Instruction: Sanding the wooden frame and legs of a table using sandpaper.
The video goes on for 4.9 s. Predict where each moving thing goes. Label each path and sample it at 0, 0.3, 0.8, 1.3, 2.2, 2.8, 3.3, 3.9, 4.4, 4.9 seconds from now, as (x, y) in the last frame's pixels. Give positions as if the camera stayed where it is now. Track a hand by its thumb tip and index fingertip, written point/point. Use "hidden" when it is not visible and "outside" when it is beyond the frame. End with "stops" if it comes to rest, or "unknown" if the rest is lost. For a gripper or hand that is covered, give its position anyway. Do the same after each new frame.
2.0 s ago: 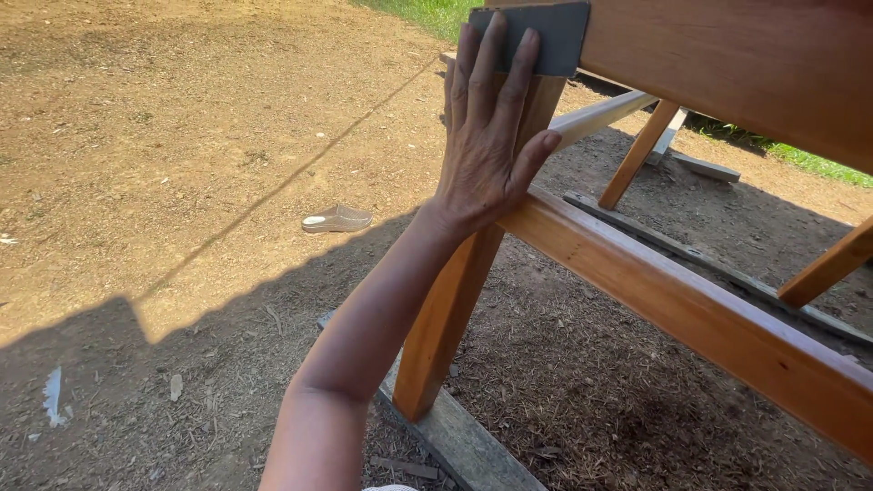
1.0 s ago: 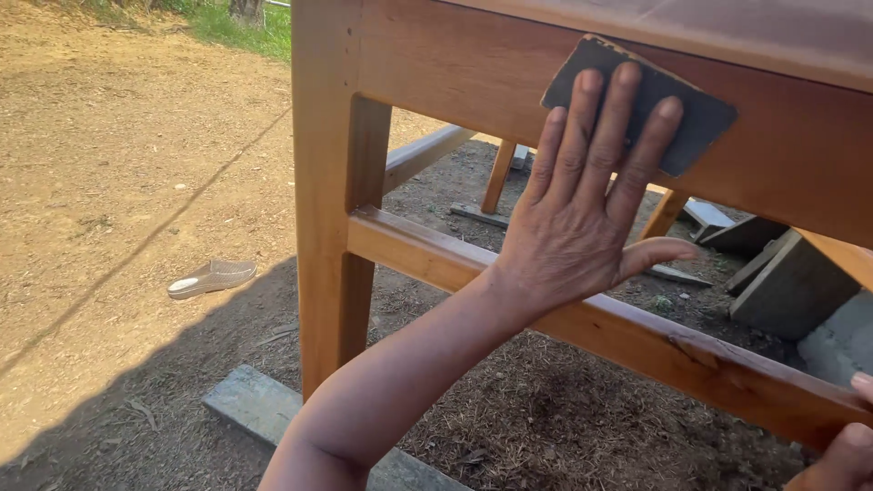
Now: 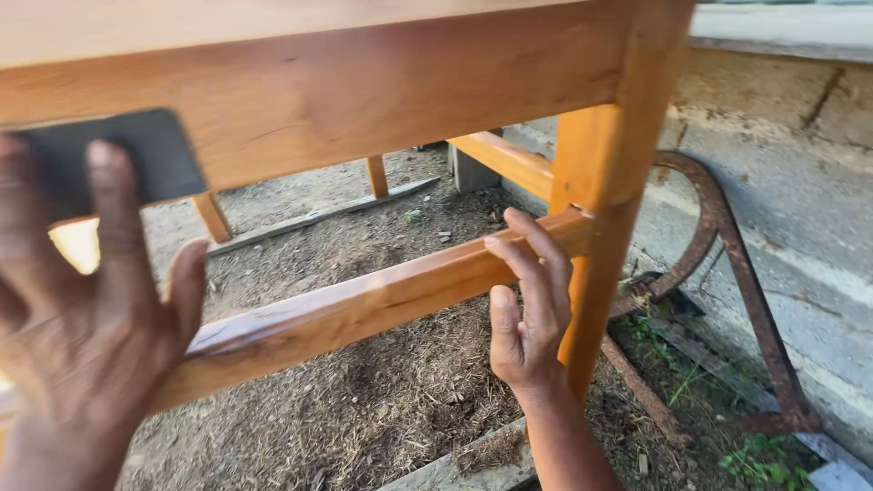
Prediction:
dark gray sandpaper piece: (102, 164) (239, 120) (496, 67) (518, 68) (586, 53) (610, 89) (603, 75) (421, 110) (491, 122) outside
left hand: (187, 268)/(100, 185) (342, 225)/(278, 112) (523, 170)/(513, 67) (549, 175)/(552, 56) (641, 171)/(631, 49) (638, 232)/(636, 108) (628, 225)/(640, 99) (507, 249)/(479, 109) (530, 248)/(520, 119) (154, 323)/outside
right hand: (504, 288)/(494, 242) (634, 276)/(612, 227) (691, 259)/(673, 229) (649, 248)/(652, 225) (660, 250)/(661, 228) (660, 257)/(661, 234) (657, 256)/(659, 233) (653, 253)/(656, 229) (622, 258)/(625, 233) (495, 260)/(509, 229)

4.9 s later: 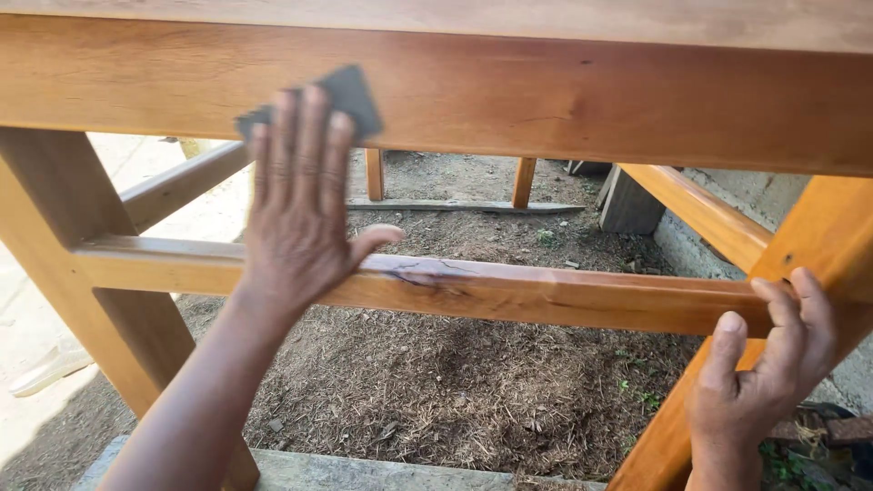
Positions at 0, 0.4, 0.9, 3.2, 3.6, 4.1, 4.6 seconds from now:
dark gray sandpaper piece: (311, 113) (528, 87) (594, 99) (246, 90) (6, 75) outside outside
left hand: (412, 238)/(352, 128) (599, 223)/(573, 92) (657, 236)/(650, 107) (339, 193)/(266, 91) (148, 155)/(27, 84) (112, 167)/outside (85, 173)/outside
right hand: (733, 313)/(758, 289) (700, 305)/(706, 280) (699, 312)/(716, 280) unknown

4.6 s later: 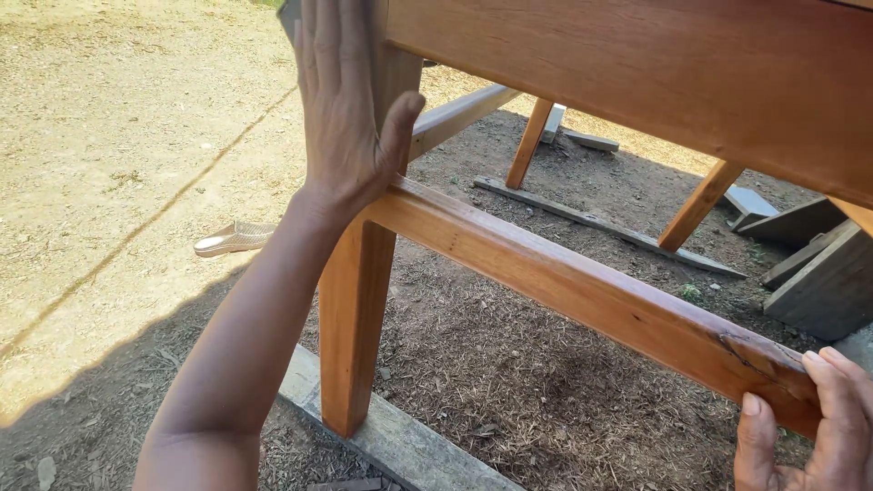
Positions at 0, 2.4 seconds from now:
dark gray sandpaper piece: (316, 19) (409, 29)
left hand: (413, 96)/(339, 0) (463, 162)/(426, 43)
right hand: (759, 402)/(812, 378) (774, 379)/(828, 356)

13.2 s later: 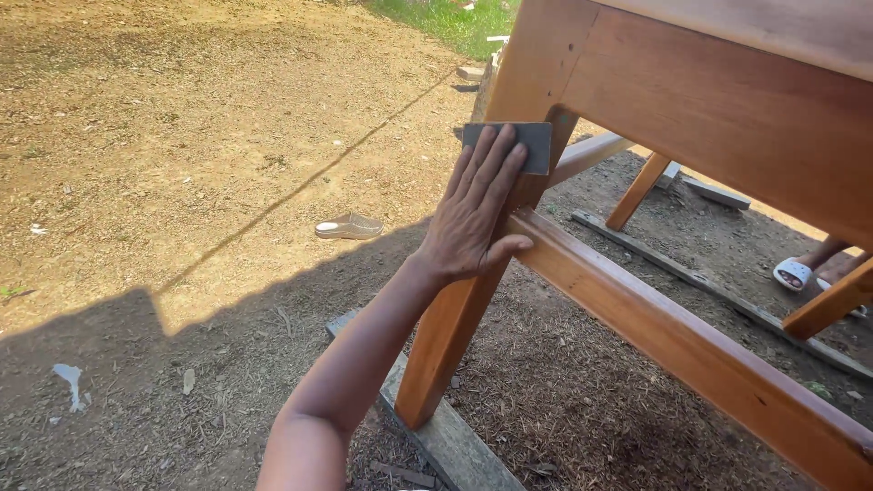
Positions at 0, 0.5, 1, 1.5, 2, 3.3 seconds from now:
dark gray sandpaper piece: (507, 147) (606, 107) (858, 198) (638, 92) outside outside
left hand: (538, 238)/(518, 138) (643, 223)/(615, 106) (855, 371)/outside (712, 224)/(669, 103) outside outside

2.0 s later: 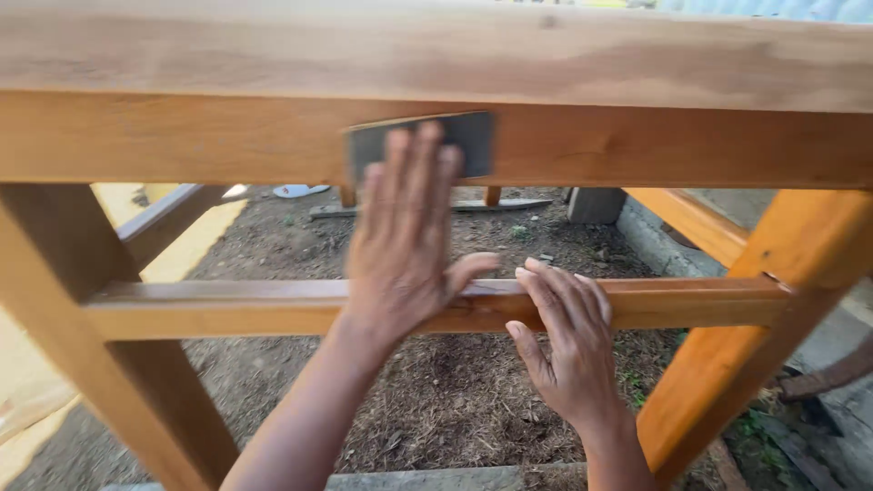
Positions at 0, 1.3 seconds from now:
dark gray sandpaper piece: (420, 147) (723, 134)
left hand: (498, 253)/(434, 152) (715, 261)/(770, 143)
right hand: (513, 317)/(530, 272) (647, 306)/(666, 268)

